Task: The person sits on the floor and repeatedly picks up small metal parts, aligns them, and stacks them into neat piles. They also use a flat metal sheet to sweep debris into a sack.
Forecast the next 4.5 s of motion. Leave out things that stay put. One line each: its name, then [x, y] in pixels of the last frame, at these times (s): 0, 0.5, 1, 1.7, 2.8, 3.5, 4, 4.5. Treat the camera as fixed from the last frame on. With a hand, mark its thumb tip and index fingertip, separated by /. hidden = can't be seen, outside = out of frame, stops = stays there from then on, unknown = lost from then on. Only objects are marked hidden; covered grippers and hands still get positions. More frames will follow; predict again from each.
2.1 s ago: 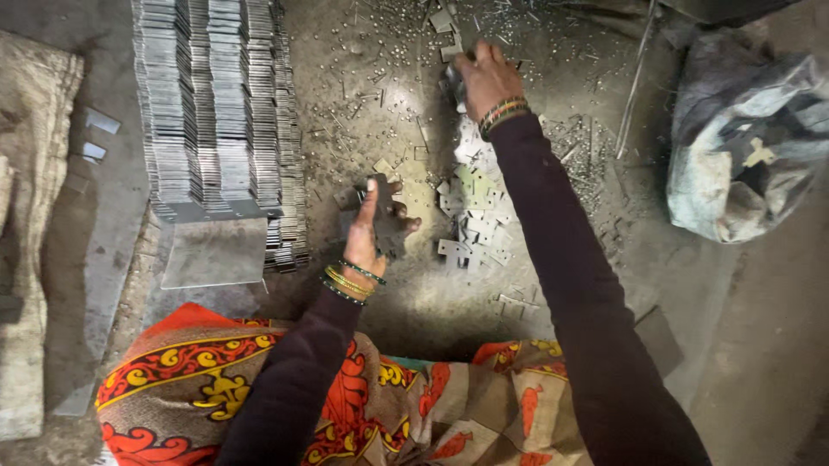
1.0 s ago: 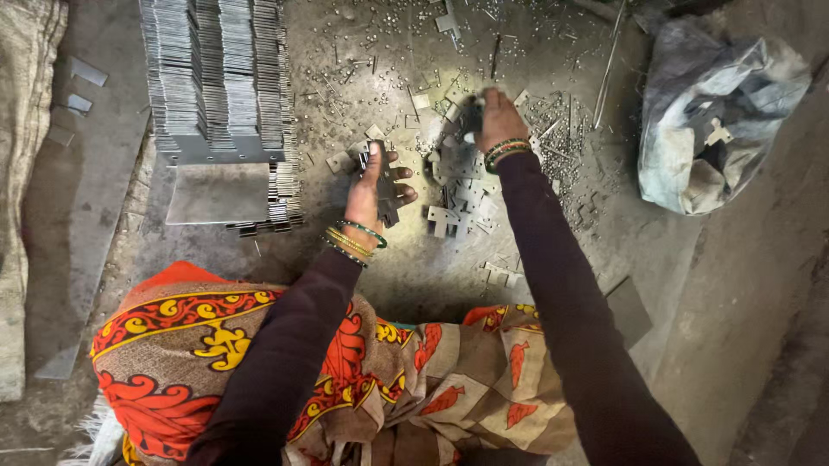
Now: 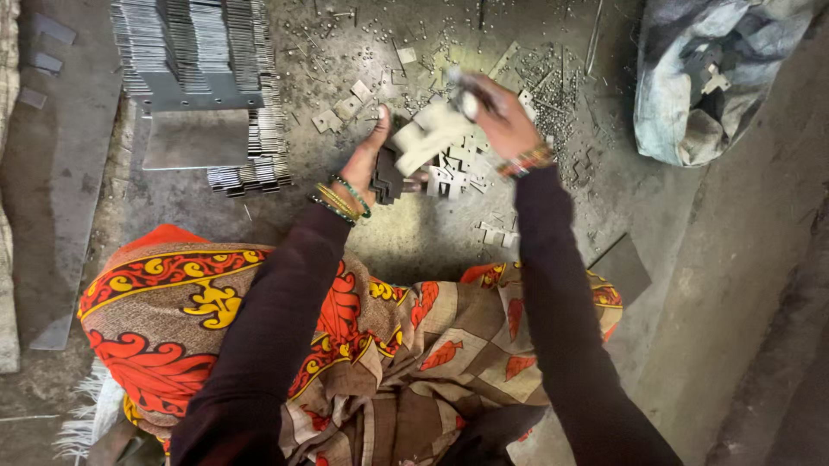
stack of notched metal plates: [387, 168] [387, 141] [395, 154] [391, 162] [376, 192] [376, 191] [412, 214] [395, 191]
left hand: [380, 114]/[419, 133] [375, 104]/[407, 119] [399, 116]/[416, 130] [377, 126]/[409, 130] [359, 156]/[396, 167] [380, 156]/[397, 163] [416, 177]/[442, 199] [375, 156]/[420, 167]
right hand: [465, 112]/[462, 91] [454, 127]/[469, 104] [496, 136]/[509, 120] [468, 157]/[485, 141] [435, 197]/[449, 163] [492, 182]/[507, 167] [462, 189]/[489, 149] [458, 141]/[472, 134]

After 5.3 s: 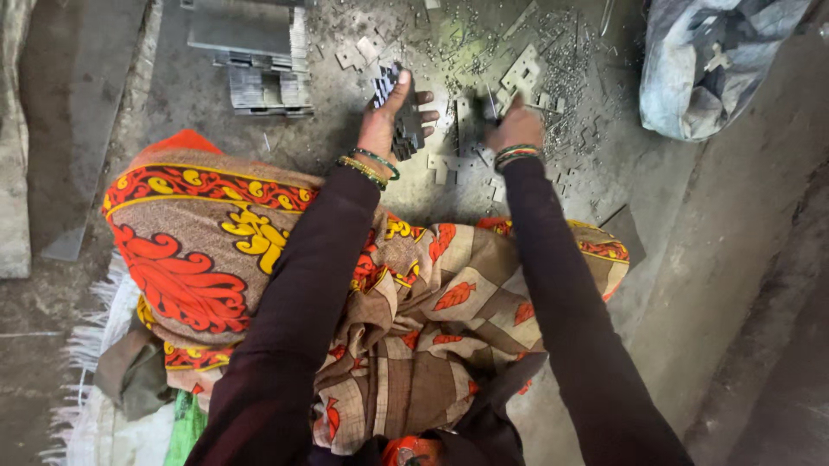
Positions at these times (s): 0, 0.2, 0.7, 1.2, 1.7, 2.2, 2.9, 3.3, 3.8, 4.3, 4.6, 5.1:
stack of notched metal plates: [402, 114] [406, 113] [410, 114] [407, 119] [409, 120] [414, 121] [408, 113] [423, 118] [429, 118] [431, 112] [430, 104] [430, 116]
left hand: [402, 75]/[414, 80] [411, 78]/[421, 82] [414, 84]/[422, 81] [415, 90]/[421, 90] [418, 87]/[424, 92] [416, 89]/[432, 99] [412, 86]/[422, 83] [417, 91]/[443, 92] [434, 89]/[445, 96] [433, 89]/[454, 90] [405, 72]/[449, 78] [419, 72]/[455, 87]
right hand: [492, 120]/[531, 85] [513, 110]/[539, 79] [509, 164]/[522, 145] [495, 180]/[499, 151] [489, 182]/[493, 158] [488, 128]/[472, 108] [463, 188]/[472, 157] [487, 132]/[490, 125] [526, 116]/[533, 104] [491, 126]/[495, 83] [509, 115]/[522, 98] [512, 70]/[511, 63]

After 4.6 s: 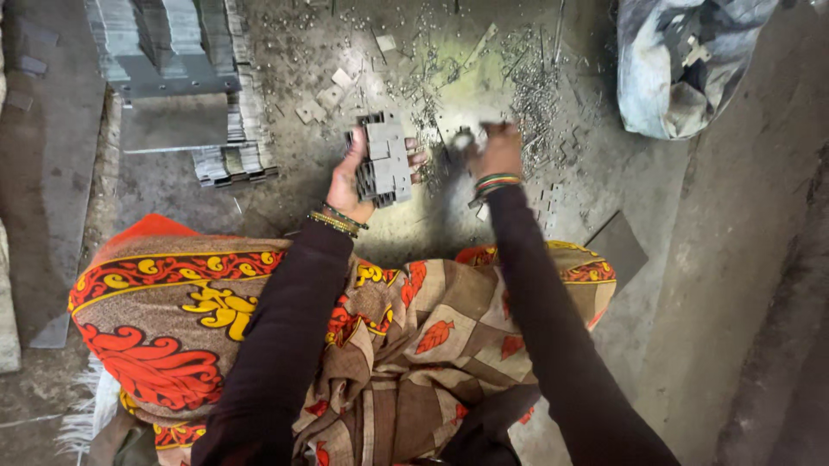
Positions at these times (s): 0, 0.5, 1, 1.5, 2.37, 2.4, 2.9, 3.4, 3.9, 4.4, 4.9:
stack of notched metal plates: [385, 159] [387, 170] [375, 152] [309, 190] [303, 149] [306, 148] [304, 130] [297, 119] [307, 147] [304, 140] [305, 179]
small metal scraper plate: hidden hidden [464, 132] [475, 142] [405, 55] [392, 54] [467, 25] outside [464, 40] [418, 9] [450, 112]
metal scraps and shavings: [534, 101] [534, 101] [534, 101] [534, 101] [534, 101] [534, 101] [534, 101] [534, 101] [534, 101] [534, 101] [496, 111]
left hand: [353, 134]/[401, 131] [368, 133]/[409, 137] [379, 137]/[385, 123] [286, 177]/[307, 148] [281, 137]/[302, 117] [283, 137]/[306, 117] [286, 123]/[305, 102] [285, 107]/[303, 92] [295, 136]/[309, 112] [291, 133]/[312, 114] [285, 168]/[298, 139]
right hand: [476, 147]/[487, 129] [468, 108]/[466, 101] [459, 140]/[474, 126] [480, 152]/[495, 153] [393, 86]/[405, 86] [369, 89]/[382, 86] [450, 24]/[453, 30] outside [421, 45]/[434, 49] [384, 25]/[390, 35] [444, 118]/[457, 119]

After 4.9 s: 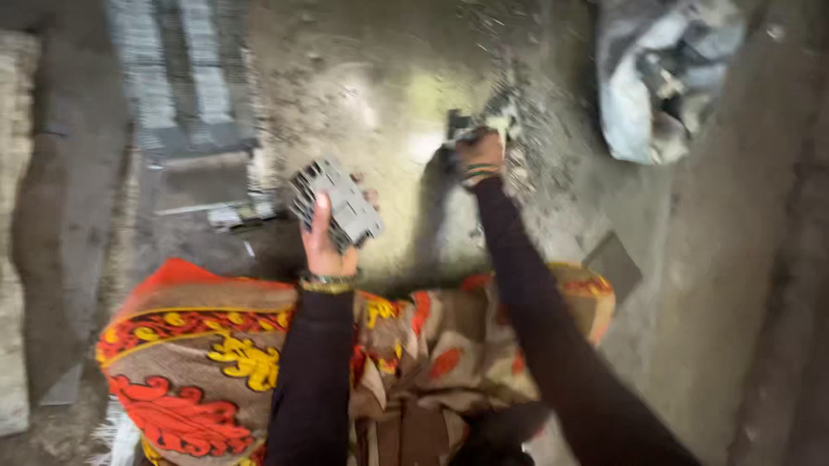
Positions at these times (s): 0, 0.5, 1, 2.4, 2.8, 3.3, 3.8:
stack of notched metal plates: [335, 205] [382, 195] [385, 190] [387, 198] [402, 193] [405, 181] [407, 188]
small metal scraper plate: [464, 129] [513, 195] [459, 229] hidden hidden hidden hidden
metal scraps and shavings: [508, 127] [532, 99] stops
left hand: [319, 196]/[328, 167] [370, 185]/[382, 163] [376, 172]/[392, 161] [401, 211]/[327, 169] [392, 216]/[384, 169] [391, 197]/[391, 156] [385, 170]/[400, 164]
right hand: [458, 135]/[471, 135] [531, 209]/[526, 198] [479, 226]/[472, 218] [405, 223]/[407, 181] [415, 215]/[440, 166] [413, 206]/[425, 161] [419, 210]/[432, 163]

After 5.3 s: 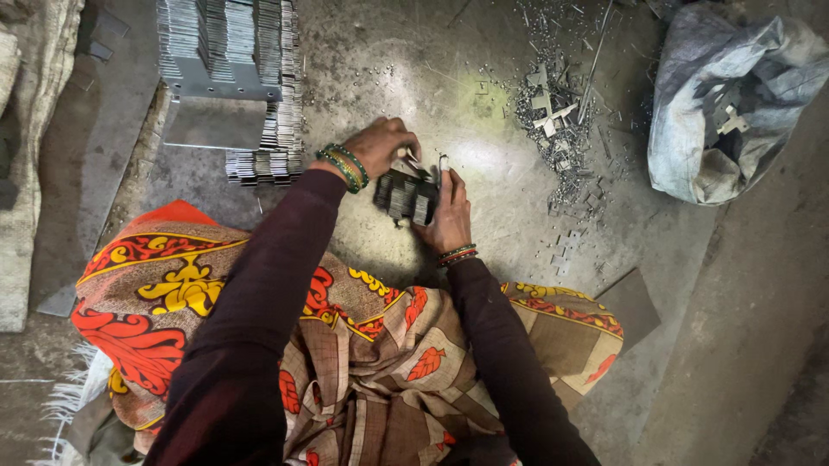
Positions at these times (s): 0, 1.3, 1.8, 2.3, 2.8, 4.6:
stack of notched metal plates: [407, 197] [411, 193] [403, 183] [192, 68] [177, 73] hidden
left hand: [397, 160]/[416, 155] [383, 212]/[393, 161] [387, 207]/[375, 148] [219, 130]/outside [84, 26]/[157, 10] [643, 377]/[635, 336]
right hand: [411, 222]/[447, 167] [402, 213]/[455, 167] [404, 201]/[429, 149] [228, 108]/[203, 14] [185, 99]/[173, 24] [571, 342]/[595, 355]

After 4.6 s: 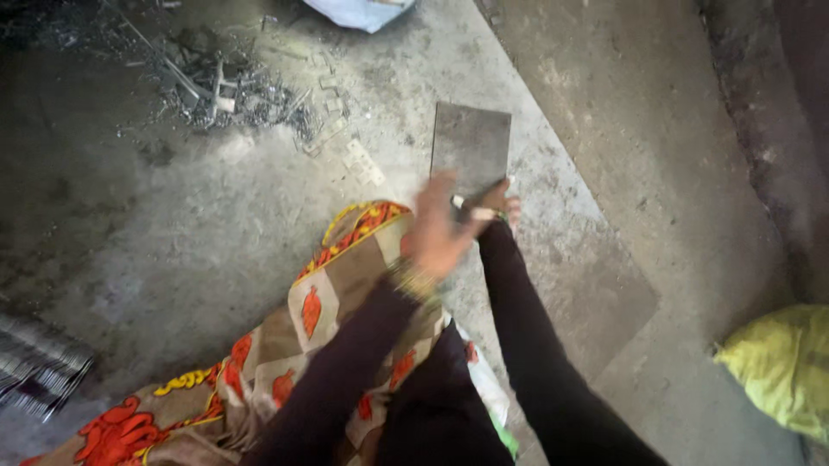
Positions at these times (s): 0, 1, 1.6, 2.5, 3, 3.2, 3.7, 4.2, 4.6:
flat rectangular metal sheet: [470, 158] [215, 113] [158, 267] [158, 278] [124, 290] [141, 293] [165, 270] [131, 239] [131, 136]
gray woven scrap sack: [360, 10] [360, 10] outside outside outside stops
small notched metal plate: [364, 163] [364, 163] [364, 163] [364, 163] [364, 163] [350, 162] [350, 181] [389, 119] [285, 97]
left hand: [457, 218]/[433, 188] [226, 181]/[201, 174] [149, 299]/[118, 314] [156, 301]/[129, 324] [148, 334]/[118, 350] [159, 330]/[126, 346] [176, 296]/[173, 306] [120, 254]/[94, 263] [131, 155]/[97, 156]
right hand: [471, 209]/[502, 194] [326, 28]/outside outside unknown

